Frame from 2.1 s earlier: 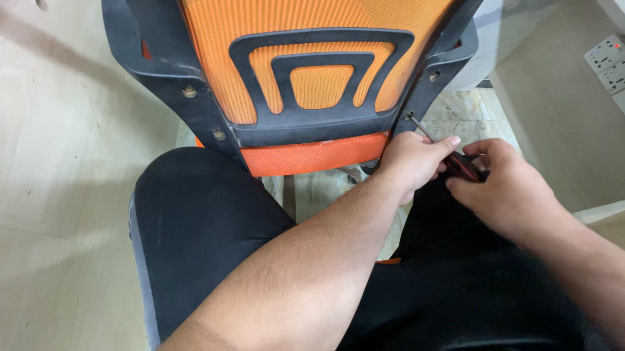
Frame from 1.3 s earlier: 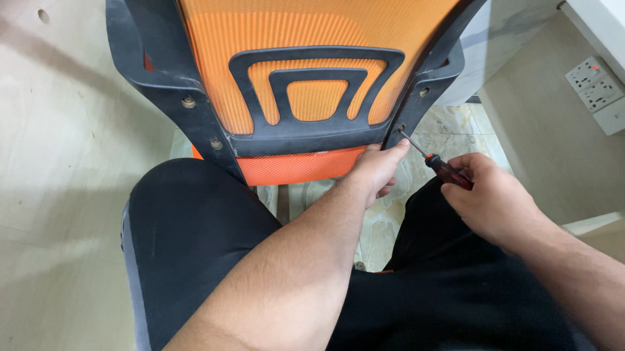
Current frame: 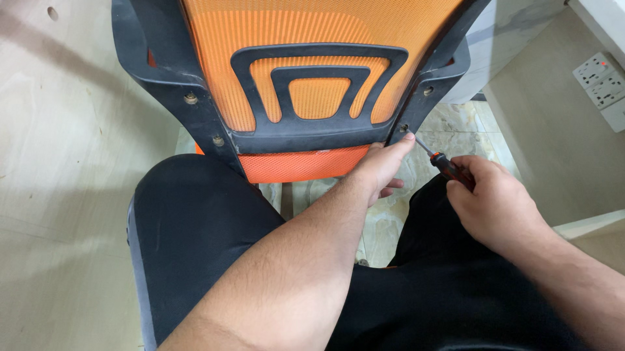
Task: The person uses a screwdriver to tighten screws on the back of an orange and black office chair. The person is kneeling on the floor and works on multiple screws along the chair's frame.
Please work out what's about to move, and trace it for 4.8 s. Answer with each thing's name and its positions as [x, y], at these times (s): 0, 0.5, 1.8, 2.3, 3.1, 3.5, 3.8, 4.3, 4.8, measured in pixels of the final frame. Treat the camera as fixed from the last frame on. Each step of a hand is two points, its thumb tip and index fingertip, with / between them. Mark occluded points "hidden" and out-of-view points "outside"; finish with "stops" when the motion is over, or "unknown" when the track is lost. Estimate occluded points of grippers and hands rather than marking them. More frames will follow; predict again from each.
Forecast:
red and black screwdriver: [441, 162] [434, 162] [431, 170] stops
left hand: [413, 136]/[394, 150] [398, 134]/[394, 150] [393, 129]/[385, 139] [382, 127]/[378, 143] [387, 124]/[382, 141] [392, 126]/[383, 142] [393, 130]/[381, 143] stops
right hand: [450, 183]/[454, 164] [453, 167]/[443, 176] [431, 189]/[436, 184] [451, 175]/[437, 178] [447, 171]/[433, 175] [446, 183]/[451, 180] [449, 171]/[437, 182] [443, 181]/[451, 182] [444, 174]/[439, 183]

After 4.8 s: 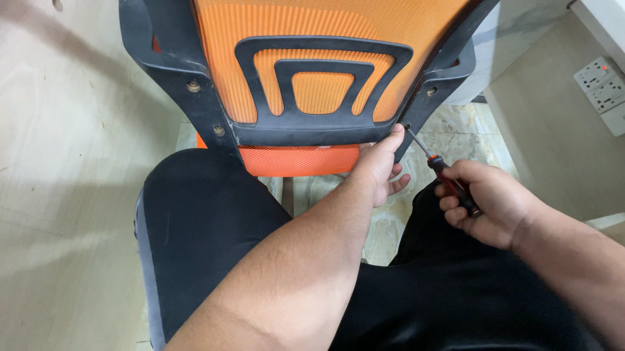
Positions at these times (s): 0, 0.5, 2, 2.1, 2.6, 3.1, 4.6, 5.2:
right hand: [450, 170]/[445, 179] [440, 179]/[443, 182] [438, 179]/[437, 186] [443, 175]/[439, 185] [446, 173]/[442, 181] [453, 170]/[441, 178] [443, 167]/[433, 175] [450, 172]/[438, 186]

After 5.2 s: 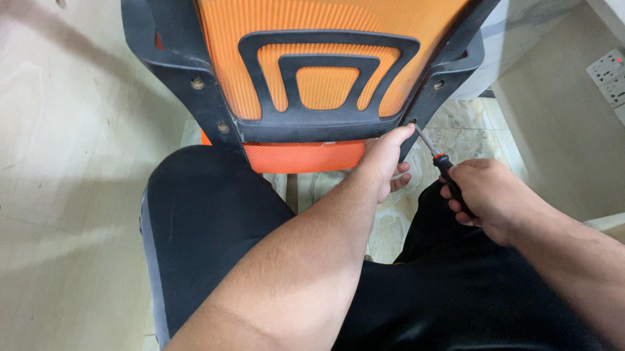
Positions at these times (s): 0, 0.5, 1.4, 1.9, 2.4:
red and black screwdriver: [442, 164] [467, 161] [469, 145] [475, 136] [473, 136]
left hand: [412, 125]/[396, 139] [408, 133]/[390, 140] [406, 157]/[391, 131] [411, 163]/[383, 141] [418, 166]/[378, 142]
right hand: [452, 170]/[439, 184] [478, 161]/[457, 176] [471, 159]/[465, 153] [476, 150]/[478, 143] [480, 165]/[494, 148]

